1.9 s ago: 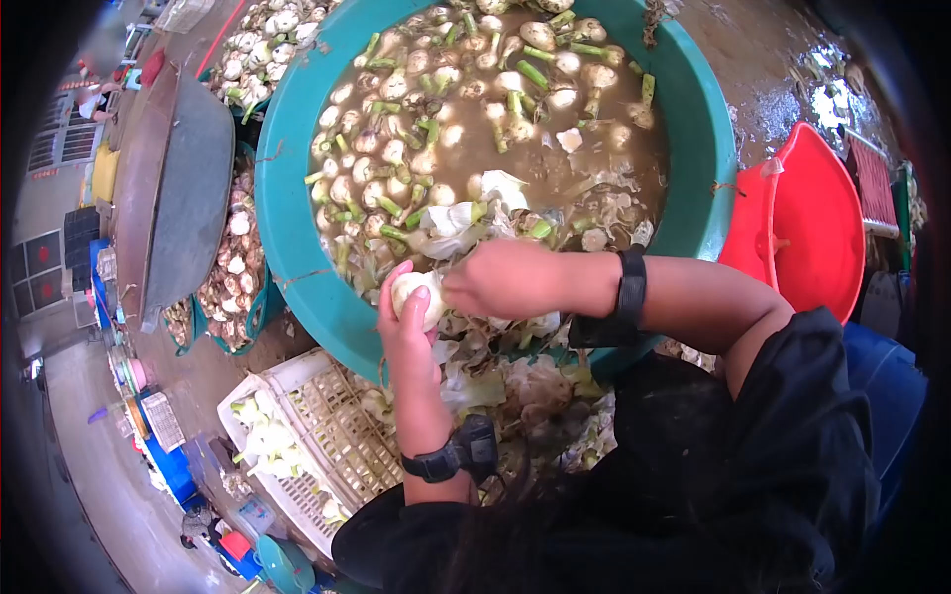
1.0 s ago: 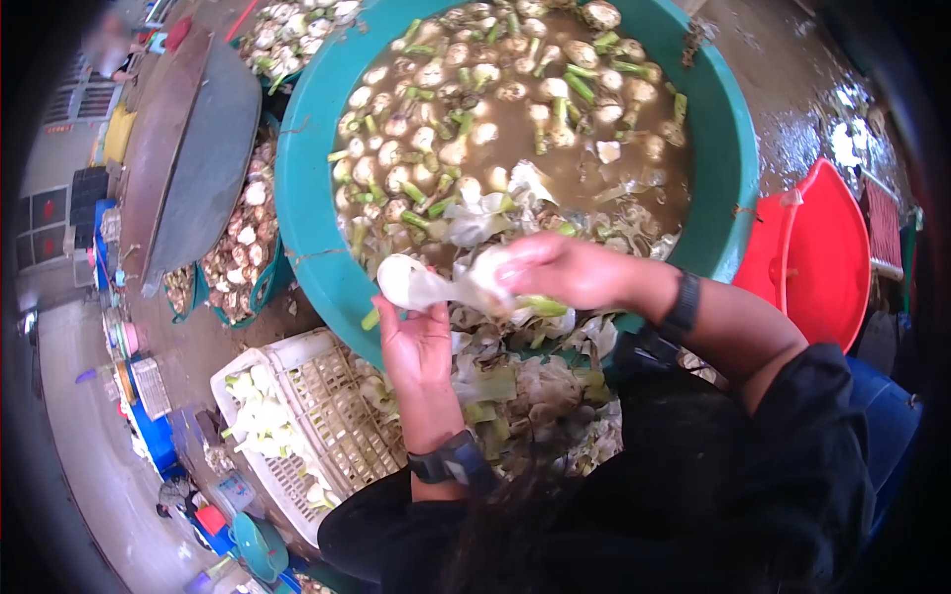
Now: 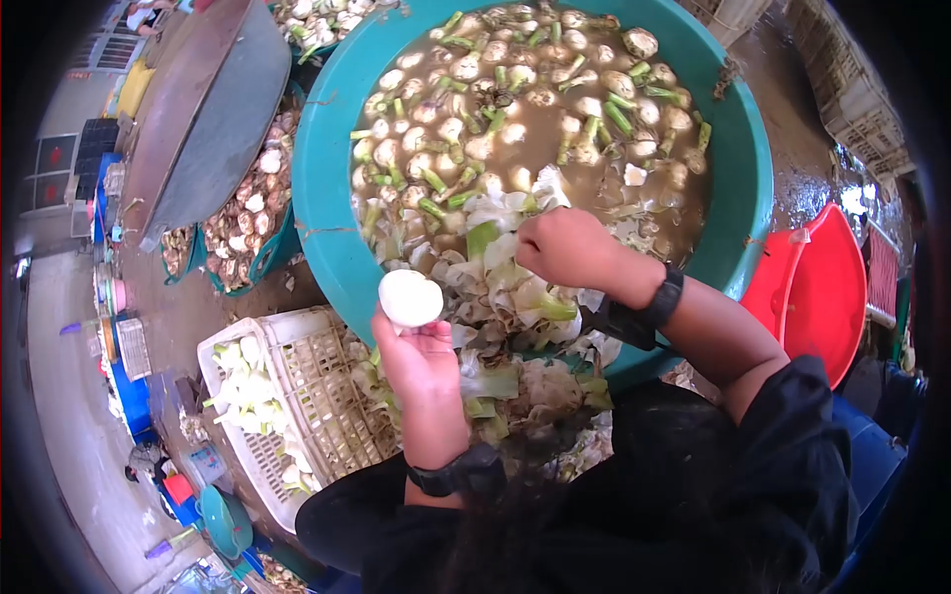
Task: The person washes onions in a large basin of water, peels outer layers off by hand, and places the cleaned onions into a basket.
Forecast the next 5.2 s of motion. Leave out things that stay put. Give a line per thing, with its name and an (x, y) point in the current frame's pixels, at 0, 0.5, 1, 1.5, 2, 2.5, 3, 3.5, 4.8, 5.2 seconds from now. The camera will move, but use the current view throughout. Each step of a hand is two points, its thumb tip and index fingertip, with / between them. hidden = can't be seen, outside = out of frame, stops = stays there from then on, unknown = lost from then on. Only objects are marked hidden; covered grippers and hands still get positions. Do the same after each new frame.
white onion with green stem: hidden hidden (436, 284) (460, 320) (457, 322) (448, 280) (402, 294) (435, 278) hidden hidden
left hand: (379, 301)/(400, 288) (266, 428)/(273, 418) (418, 282)/(425, 263) (451, 311)/(457, 315) (439, 299)/(435, 274) (428, 304)/(426, 290) (406, 310)/(385, 302) (441, 294)/(427, 286) (432, 260)/(455, 253) (440, 264)/(469, 251)
right hand: (523, 245)/(540, 250) (535, 192)/(512, 178) (458, 253)/(448, 241) (481, 324)/(497, 333) (458, 315)/(468, 330) (467, 270)/(457, 270) (470, 295)/(476, 282) (473, 280)/(485, 277) (495, 308)/(509, 304) (494, 279)/(496, 298)

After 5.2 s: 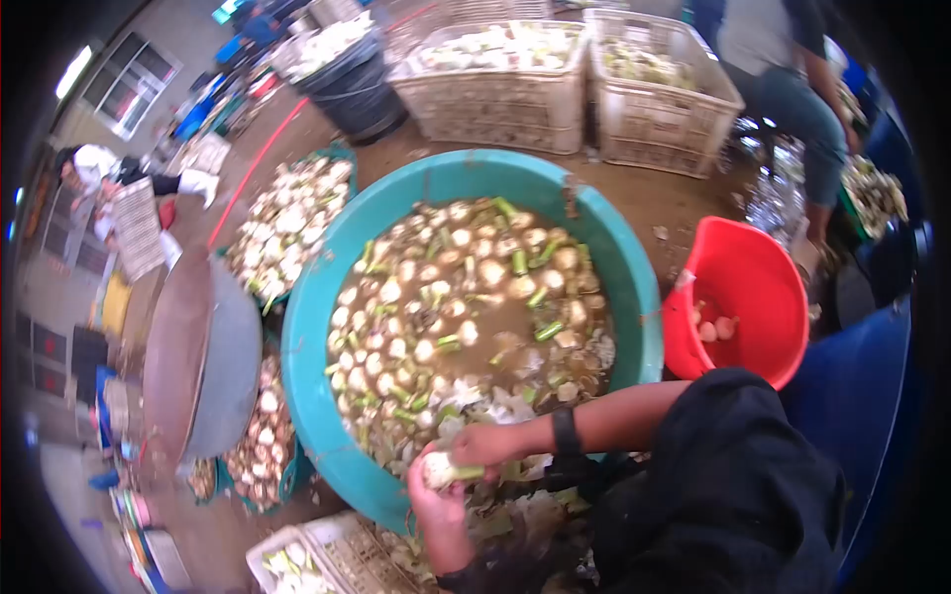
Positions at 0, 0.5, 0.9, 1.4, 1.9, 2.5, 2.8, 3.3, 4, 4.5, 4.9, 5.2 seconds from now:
white onion with green stem: (440, 469) (457, 468) (410, 498) (400, 488) hidden hidden hidden hidden hidden hidden hidden hidden
white onion with green stem: hidden hidden hidden hidden hidden (431, 453) (441, 460) (377, 463) (403, 472) (356, 567) hidden hidden
white onion with green stem: hidden hidden hidden hidden hidden hidden hidden hidden hidden hidden (425, 417) (423, 462)
left hand: (412, 457)/(430, 442) (454, 481)/(430, 458) (404, 497)/(404, 487) (374, 508)/(380, 502) (340, 553)/(345, 550) (407, 441)/(422, 436) (449, 458)/(429, 434) (361, 473)/(373, 457) (371, 474)/(391, 462) (335, 571)/(338, 562) (383, 467)/(394, 463) (407, 454)/(419, 451)
right hand: (452, 455)/(463, 466) (461, 450)/(458, 452) (460, 466)/(460, 464) (416, 493)/(428, 480) (519, 327)/(524, 325) (455, 439)/(464, 441) (445, 435)/(456, 441) (456, 429)/(448, 430) (487, 387)/(477, 385) (430, 405)/(434, 391) (418, 396)/(422, 392) (441, 470)/(448, 465)

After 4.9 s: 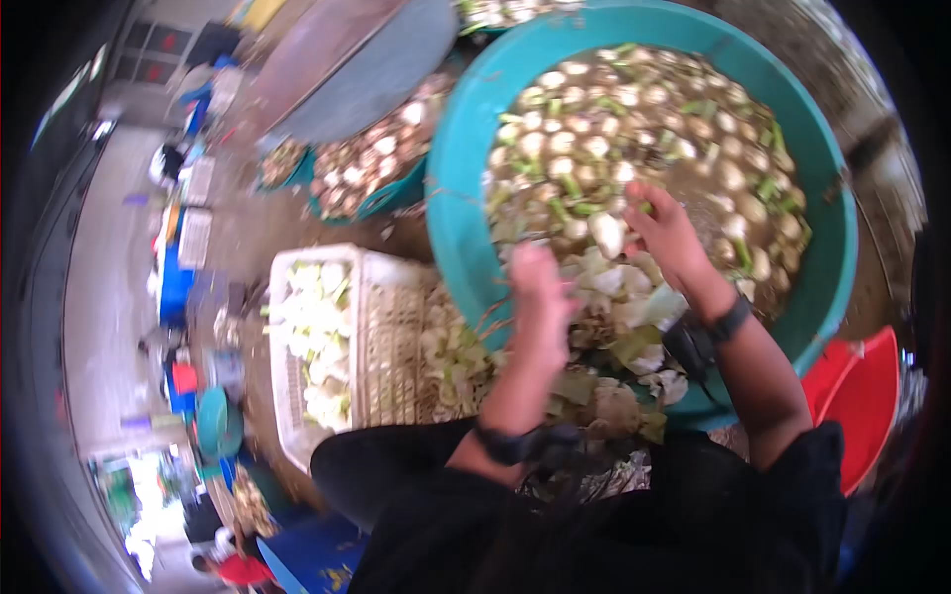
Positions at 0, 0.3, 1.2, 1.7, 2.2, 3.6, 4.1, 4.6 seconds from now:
white onion with green stem: (609, 232) (583, 276) (579, 281) (527, 274) hidden hidden hidden hidden
white onion with green stem: hidden hidden hidden hidden hidden (595, 287) (584, 270) (597, 272)
left hand: (537, 248)/(536, 252) (576, 255)/(582, 261) (562, 280)/(567, 265) (499, 260)/(514, 270) (325, 351)/(342, 343) (602, 310)/(619, 264) (571, 282)/(568, 264) (591, 289)/(583, 278)
right hand: (625, 206)/(624, 206) (596, 299)/(607, 300) (613, 265)/(600, 278) (602, 318)/(597, 287) (696, 230)/(698, 221) (612, 282)/(612, 288) (664, 255)/(663, 260) (646, 278)/(652, 284)

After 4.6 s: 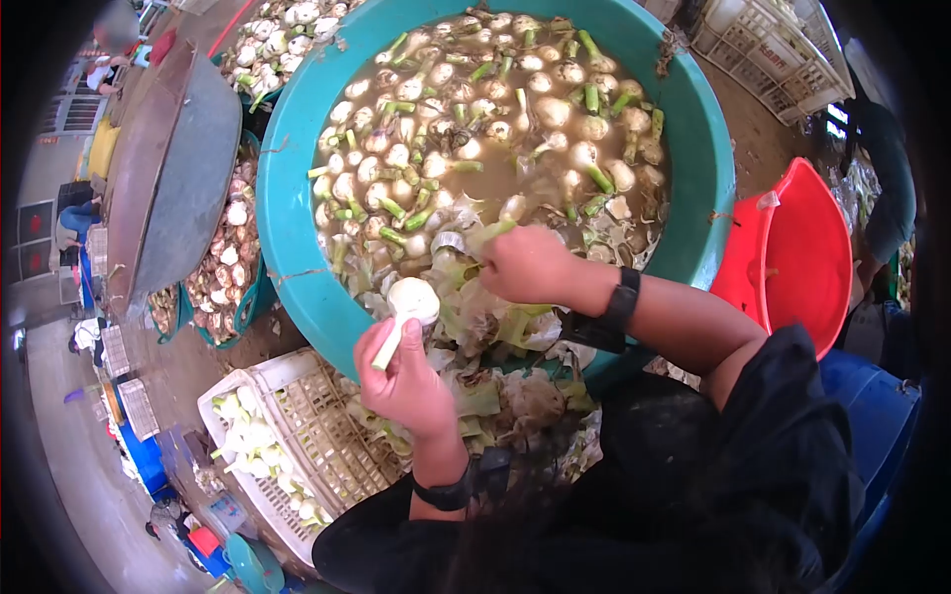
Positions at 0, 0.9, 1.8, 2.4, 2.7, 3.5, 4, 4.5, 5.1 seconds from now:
white onion with green stem: (413, 303) (595, 261) hidden hidden hidden hidden hidden hidden hidden
white onion with green stem: hidden hidden (476, 200) (436, 312) (430, 301) (400, 291) (406, 303) (444, 296) (837, 282)
left hand: (418, 321)/(400, 318) (408, 311)/(385, 285) (450, 254)/(469, 242) (410, 281)/(441, 305) (406, 279)/(445, 291) (388, 307)/(370, 297) (389, 312)/(390, 310) (388, 310)/(394, 295) (460, 334)/(469, 306)
right hand: (482, 269)/(494, 270) (558, 138)/(479, 209) (475, 203)/(475, 212) (478, 314)/(490, 306) (461, 295)/(469, 298) (504, 319)/(499, 306) (484, 294)/(501, 290) (493, 193)/(470, 218) (592, 172)/(589, 165)

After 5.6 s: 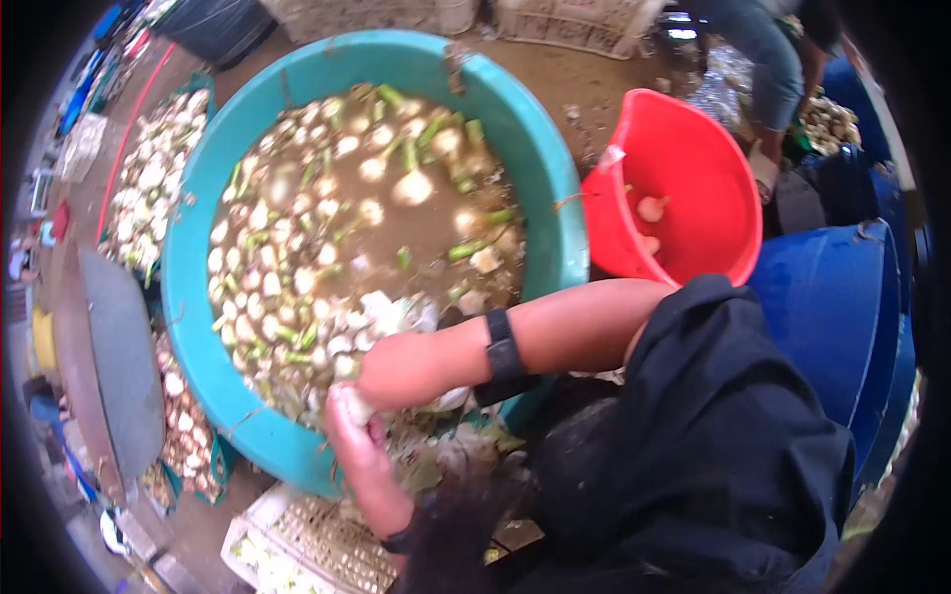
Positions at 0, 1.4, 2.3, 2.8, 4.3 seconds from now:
white onion with green stem: (357, 404) (313, 412) hidden hidden hidden
white onion with green stem: hidden hidden hidden (353, 366) (345, 405)
left hand: (325, 388)/(351, 386) (287, 426)/(306, 409) (339, 361)/(340, 354) (323, 352)/(336, 343) (320, 393)/(326, 372)
right hand: (382, 392)/(390, 388) (356, 343)/(346, 317) (422, 286)/(421, 280) (350, 355)/(350, 345) (363, 394)/(370, 398)

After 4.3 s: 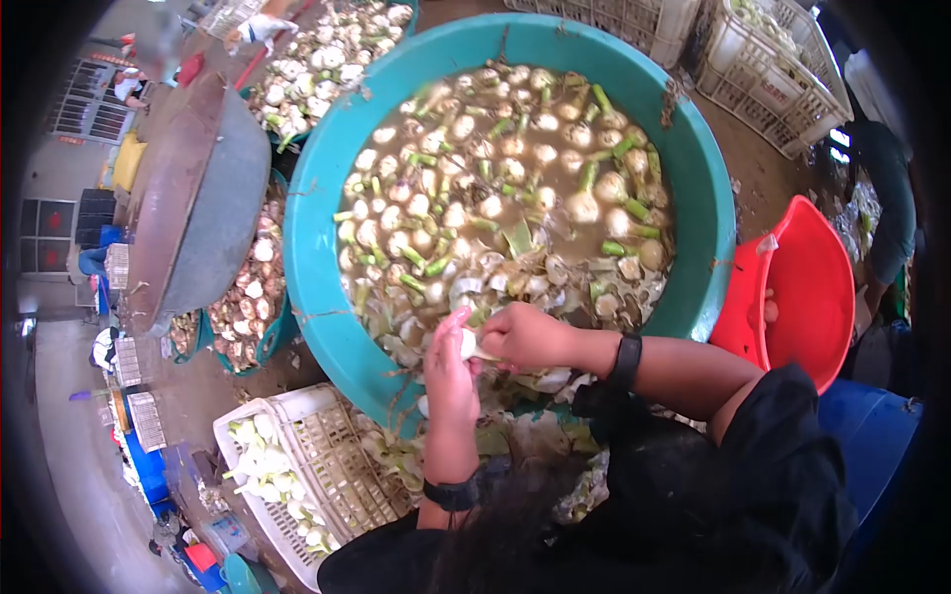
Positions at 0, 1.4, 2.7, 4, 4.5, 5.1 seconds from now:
white onion with green stem: (467, 345) (804, 322) hidden hidden hidden hidden
white onion with green stem: hidden hidden (481, 313) (424, 339) (273, 509) hidden
white onion with green stem: hidden hidden (589, 231) (589, 231) (584, 221) (451, 338)
left hand: (451, 323)/(463, 307) (472, 344)/(450, 308) (480, 349)/(470, 320) (392, 339)/(404, 352) (272, 507)/(287, 500) (431, 312)/(447, 308)
right hand: (490, 342)/(492, 349) (561, 210)/(540, 200) (488, 292)/(481, 307) (548, 338)/(544, 330) (584, 216)/(584, 198) (482, 339)/(491, 337)

